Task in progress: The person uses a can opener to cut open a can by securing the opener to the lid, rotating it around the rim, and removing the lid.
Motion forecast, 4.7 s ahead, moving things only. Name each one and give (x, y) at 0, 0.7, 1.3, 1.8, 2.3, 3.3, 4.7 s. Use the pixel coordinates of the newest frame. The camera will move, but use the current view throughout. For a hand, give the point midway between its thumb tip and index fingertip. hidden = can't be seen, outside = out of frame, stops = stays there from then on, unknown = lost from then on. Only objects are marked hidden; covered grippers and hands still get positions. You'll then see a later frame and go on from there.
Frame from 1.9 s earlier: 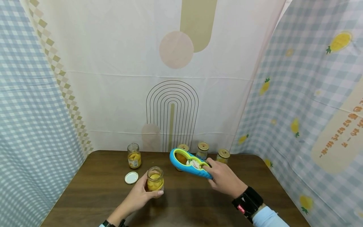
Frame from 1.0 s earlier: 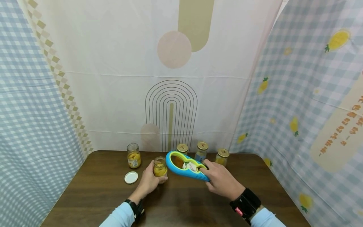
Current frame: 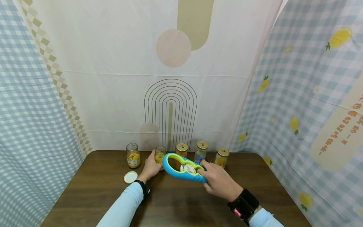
blue and green jar opener: (185, 168) (183, 169) (184, 170) (185, 169) (186, 171) (176, 171) (175, 173)
white jar lid with printed top: (188, 169) (186, 170) (186, 170) (188, 169) (188, 171) (179, 171) (179, 174)
left hand: (163, 157) (164, 154) (163, 156) (158, 169) (153, 186) (175, 167) (178, 167)
right hand: (203, 178) (202, 179) (201, 180) (203, 179) (203, 180) (194, 178) (196, 177)

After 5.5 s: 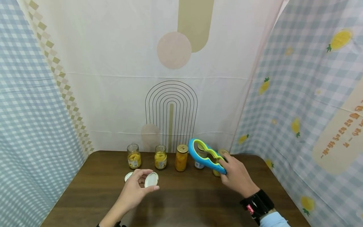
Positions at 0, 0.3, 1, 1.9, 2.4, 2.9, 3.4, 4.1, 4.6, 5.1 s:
blue and green jar opener: (208, 157) (207, 158) (207, 158) (205, 157) (202, 160) (200, 160) (199, 157) (203, 158) (208, 159) (209, 159)
white jar lid with printed top: (151, 180) (150, 186) (153, 189) (159, 184) (159, 178) (159, 179) (157, 180) stops
left hand: (159, 179) (157, 185) (159, 190) (162, 186) (162, 180) (162, 180) (161, 180) (155, 195) (163, 185) (180, 160)

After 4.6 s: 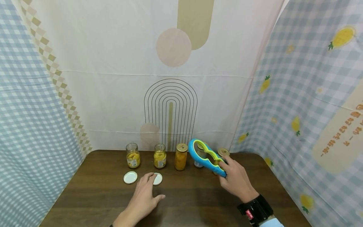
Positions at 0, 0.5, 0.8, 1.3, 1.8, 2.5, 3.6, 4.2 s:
blue and green jar opener: (208, 158) (209, 159) (211, 159) (208, 160) (206, 158) (203, 157) (180, 168) (176, 169)
tall glass jar of orange fruit: (181, 158) (181, 158) (182, 157) (181, 157) (181, 162) (174, 185) stops
gold jar lid with white underside: (182, 148) (182, 148) (182, 147) (182, 148) (182, 152) (176, 175) (180, 170) (180, 171)
left hand: (163, 184) (180, 159) (185, 153) (186, 154) (185, 157) (179, 179) stops
right hand: (221, 171) (222, 172) (224, 172) (221, 173) (220, 172) (218, 171) (202, 178) (195, 180)

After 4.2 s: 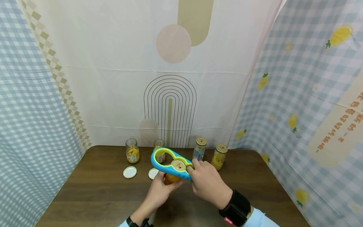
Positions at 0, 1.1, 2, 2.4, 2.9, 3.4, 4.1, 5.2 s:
blue and green jar opener: (175, 164) (173, 166) (171, 175) (172, 173) (183, 159) (197, 156) (198, 157) (201, 156)
tall glass jar of orange fruit: (173, 178) (173, 181) (173, 192) (173, 191) (169, 183) (160, 184) (163, 180) (179, 162)
gold jar lid with white underside: (178, 165) (176, 167) (175, 174) (175, 173) (187, 159) (200, 157) (201, 159) (204, 158)
left hand: (180, 173) (179, 174) (178, 183) (178, 181) (173, 177) (167, 180) (170, 173) (184, 160)
right hand: (193, 175) (191, 175) (190, 176) (191, 176) (199, 167) (211, 168) (213, 169) (216, 169)

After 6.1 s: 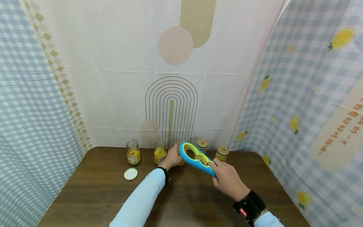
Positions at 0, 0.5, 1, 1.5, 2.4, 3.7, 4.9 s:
blue and green jar opener: (198, 159) (196, 159) (198, 159) (199, 160) (199, 160) (191, 165) (211, 157)
gold jar lid with white underside: (201, 160) (199, 160) (201, 160) (202, 161) (202, 161) (194, 166) (173, 184)
left hand: (183, 151) (184, 150) (182, 157) (176, 182) (174, 187) (193, 162) (179, 182)
right hand: (213, 172) (211, 172) (213, 172) (215, 174) (215, 174) (208, 174) (226, 171)

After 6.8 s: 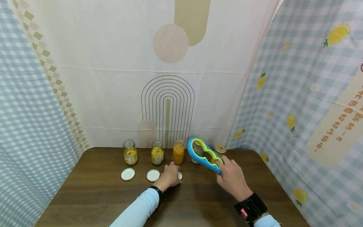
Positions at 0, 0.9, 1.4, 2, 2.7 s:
blue and green jar opener: (205, 156) (209, 156) (209, 157) (216, 155) (216, 158)
left hand: (183, 177) (183, 177) (183, 176) (179, 176) (171, 189)
right hand: (219, 169) (221, 170) (222, 171) (228, 170) (229, 172)

